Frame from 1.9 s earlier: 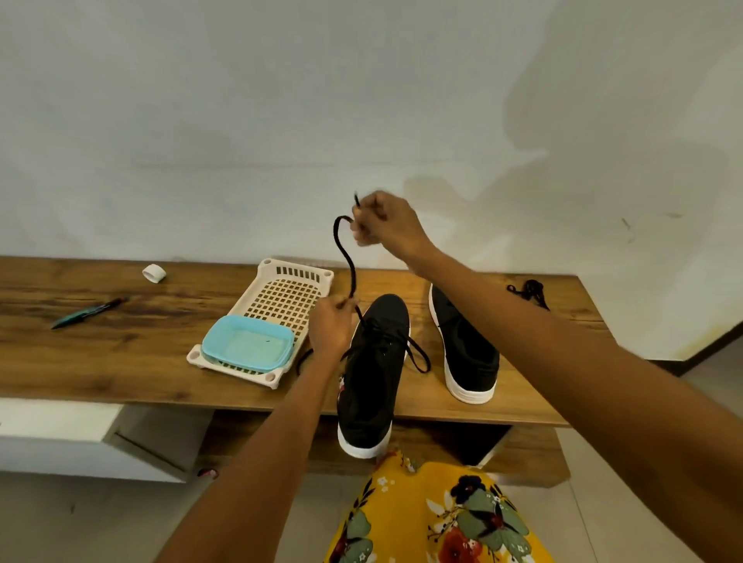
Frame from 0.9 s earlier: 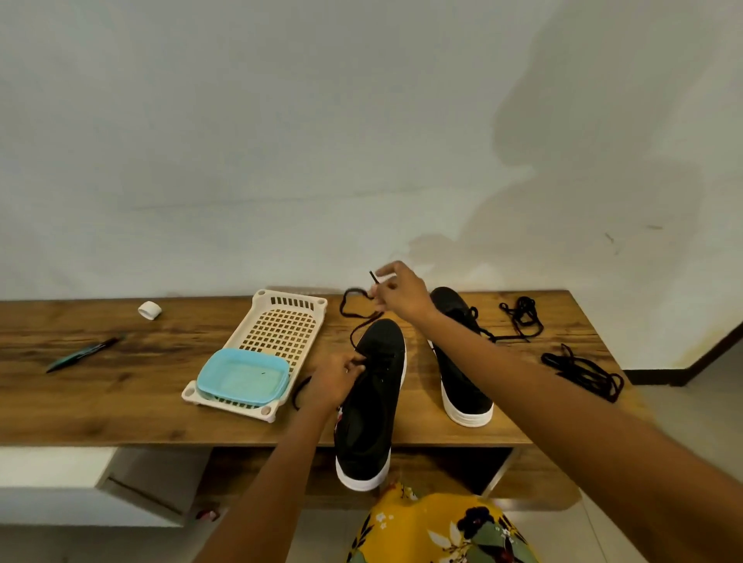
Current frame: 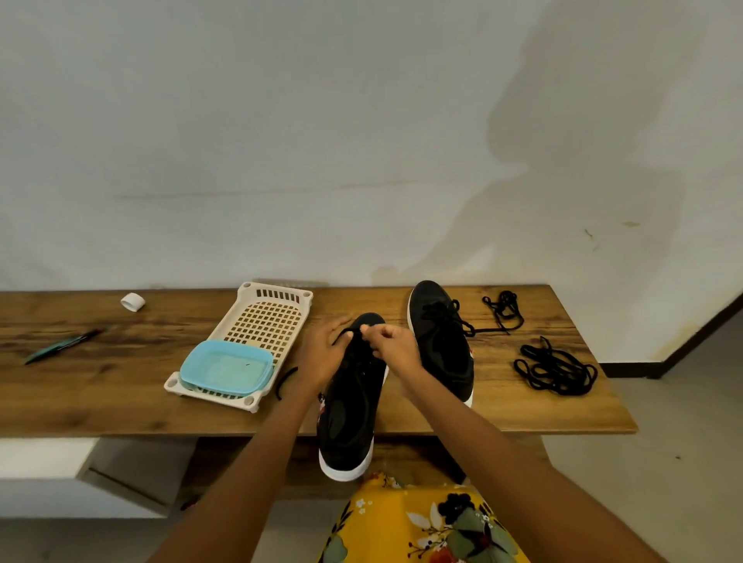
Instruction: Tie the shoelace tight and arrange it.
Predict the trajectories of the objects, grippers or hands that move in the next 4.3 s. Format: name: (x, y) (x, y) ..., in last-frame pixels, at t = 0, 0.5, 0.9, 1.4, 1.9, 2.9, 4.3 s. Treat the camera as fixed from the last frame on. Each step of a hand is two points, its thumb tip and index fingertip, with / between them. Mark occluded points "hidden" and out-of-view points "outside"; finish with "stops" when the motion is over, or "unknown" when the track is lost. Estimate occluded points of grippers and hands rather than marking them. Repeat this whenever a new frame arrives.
black shoelace: (360, 345) (355, 363) (355, 359) (374, 365) (375, 362) (387, 319) (371, 363)
left hand: (350, 333)/(354, 318) (357, 346)/(361, 345) (353, 342)/(355, 341) (362, 361)/(366, 361) (366, 360)/(369, 363) (369, 350)/(376, 353) (346, 372)/(354, 372)
right hand: (363, 327)/(360, 332) (354, 367)/(376, 363) (367, 368)/(352, 355) (388, 375)/(384, 366) (386, 364)/(379, 355) (408, 268)/(407, 273) (384, 376)/(388, 371)

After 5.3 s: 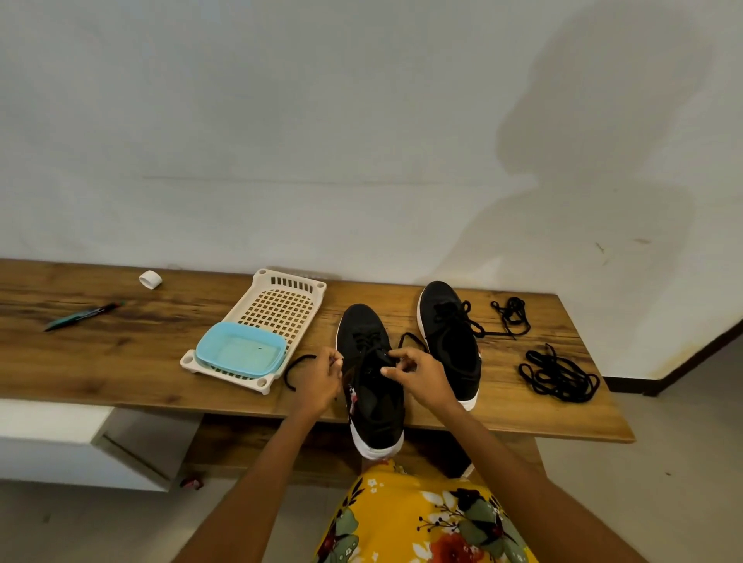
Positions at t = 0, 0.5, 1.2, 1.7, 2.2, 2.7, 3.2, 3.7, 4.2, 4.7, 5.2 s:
black shoelace: (369, 351) (382, 353) (362, 350) (309, 349) (376, 341) (352, 358) (355, 357) (351, 298) (359, 240) (357, 322) (351, 353)
left hand: (338, 360)/(343, 360) (368, 358)/(373, 351) (344, 348)/(341, 367) (263, 296)/(276, 308) (377, 341)/(353, 356) (350, 356)/(346, 360) (351, 356)/(355, 356) (343, 310)/(350, 307) (350, 262)/(349, 267) (370, 256)/(379, 262) (318, 310)/(326, 312)
right hand: (383, 368)/(389, 351) (403, 353)/(399, 349) (376, 366)/(384, 349) (396, 363)/(398, 360) (381, 326)/(376, 325) (358, 351)/(355, 351) (366, 354)/(359, 346) (353, 258)/(352, 265) (411, 180)/(411, 186) (360, 273)/(352, 274) (375, 355)/(383, 341)

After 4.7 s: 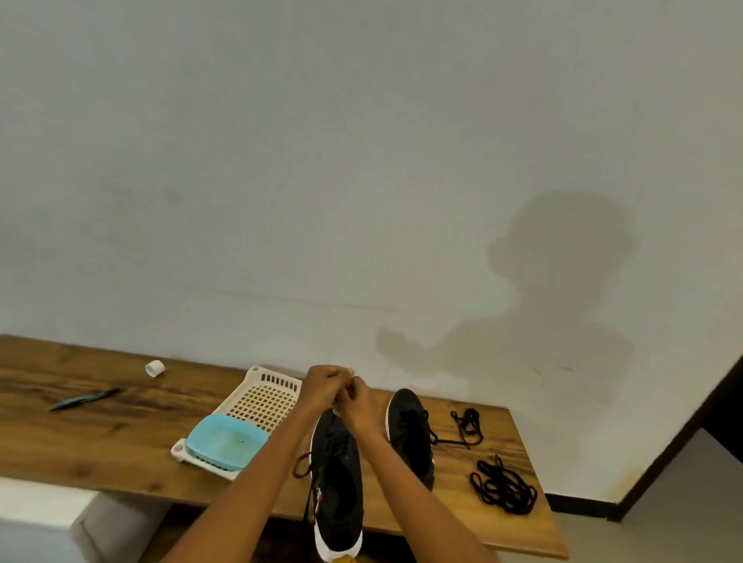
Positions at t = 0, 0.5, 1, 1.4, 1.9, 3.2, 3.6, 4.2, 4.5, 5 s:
black shoelace: (331, 424) (323, 451) (352, 453) (355, 457) (356, 459) (370, 421) (365, 459) (342, 456) (350, 462) (364, 411)
left hand: (346, 372)/(352, 377) (301, 411)/(307, 412) (345, 450)/(347, 448) (351, 456)/(352, 456) (352, 459)/(346, 454) (368, 413)/(369, 411) (322, 475)/(324, 474) (311, 466)/(313, 469) (307, 468)/(309, 467) (353, 402)/(355, 398)
right hand: (337, 385)/(331, 385) (343, 454)/(351, 442) (356, 457)/(355, 456) (358, 460)/(356, 460) (363, 459)/(354, 467) (367, 425)/(362, 431) (388, 456)/(386, 461) (357, 475)/(358, 468) (363, 466)/(374, 472) (369, 381)/(366, 402)

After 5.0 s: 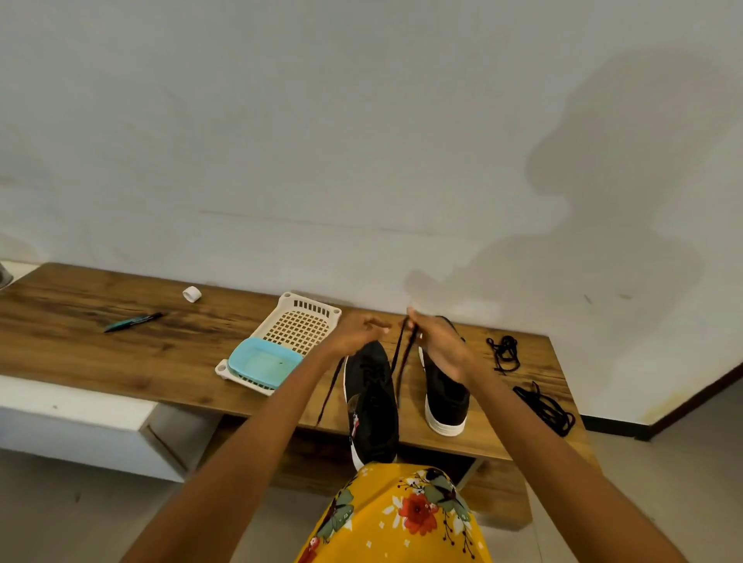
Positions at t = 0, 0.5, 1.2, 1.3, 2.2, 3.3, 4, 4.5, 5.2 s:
black shoelace: (401, 340) (383, 297) (363, 299) (346, 367) (377, 349) (399, 379) (377, 383) (403, 380) (380, 375)
left hand: (388, 330)/(390, 327) (395, 293)/(398, 302) (365, 312)/(353, 319) (337, 334)/(319, 327) (363, 357)/(387, 346) (347, 371)/(360, 373) (353, 379)/(359, 378) (362, 384)/(366, 380) (373, 387)/(369, 384)
right hand: (406, 310)/(404, 332) (400, 233)/(373, 241) (391, 317)/(387, 330) (396, 320)/(389, 331) (386, 339)/(376, 338) (446, 354)/(450, 349) (396, 381)/(399, 382) (447, 335)/(441, 327) (375, 379)/(388, 389)

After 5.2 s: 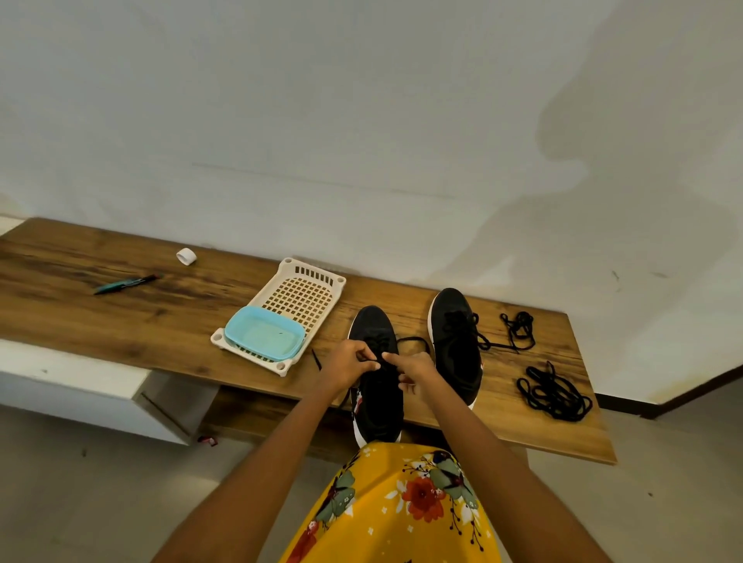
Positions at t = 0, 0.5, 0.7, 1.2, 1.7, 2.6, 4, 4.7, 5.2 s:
black shoelace: (385, 352) (385, 353) (377, 351) (379, 347) (367, 354) (372, 350) (388, 360) (386, 361) (404, 340)
left hand: (378, 365)/(374, 361) (375, 364)/(375, 362) (372, 360)/(365, 366) (385, 320)/(381, 341) (360, 368)/(368, 348) (361, 312)/(357, 312) (384, 360)/(384, 351) (378, 364)/(383, 360) (390, 364)/(383, 355)
right hand: (380, 355)/(394, 366) (388, 357)/(393, 366) (380, 343)/(378, 349) (369, 353)/(373, 368) (383, 339)/(376, 356) (387, 351)/(386, 348) (391, 364)/(386, 353) (391, 357)/(395, 353) (431, 311)/(425, 325)

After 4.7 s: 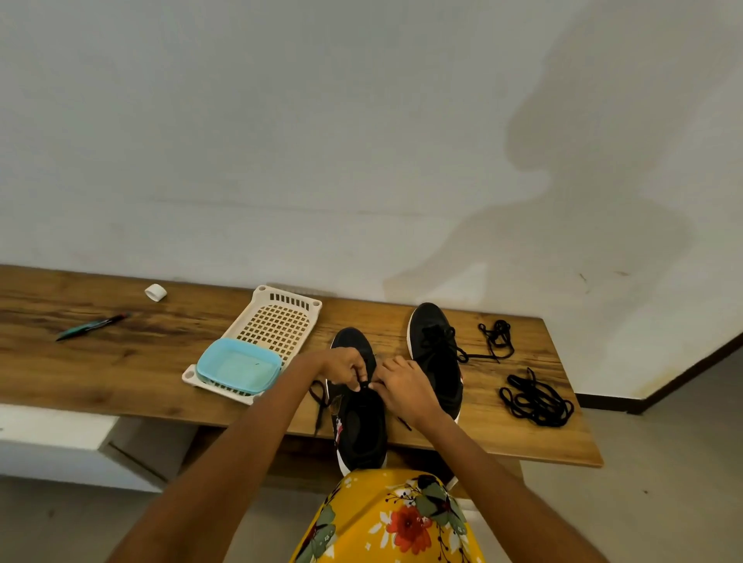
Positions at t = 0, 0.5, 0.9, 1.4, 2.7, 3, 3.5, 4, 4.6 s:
black shoelace: (365, 384) (380, 361) (379, 379) (365, 386) (363, 386) (364, 379) (357, 381) (369, 381) (366, 383)
right hand: (369, 379)/(373, 374) (405, 329)/(399, 344) (402, 331)/(405, 354) (370, 383)/(376, 388) (369, 386)/(370, 381) (374, 367)/(371, 369) (366, 384)/(359, 377) (375, 358)/(372, 365) (368, 389)/(368, 391)

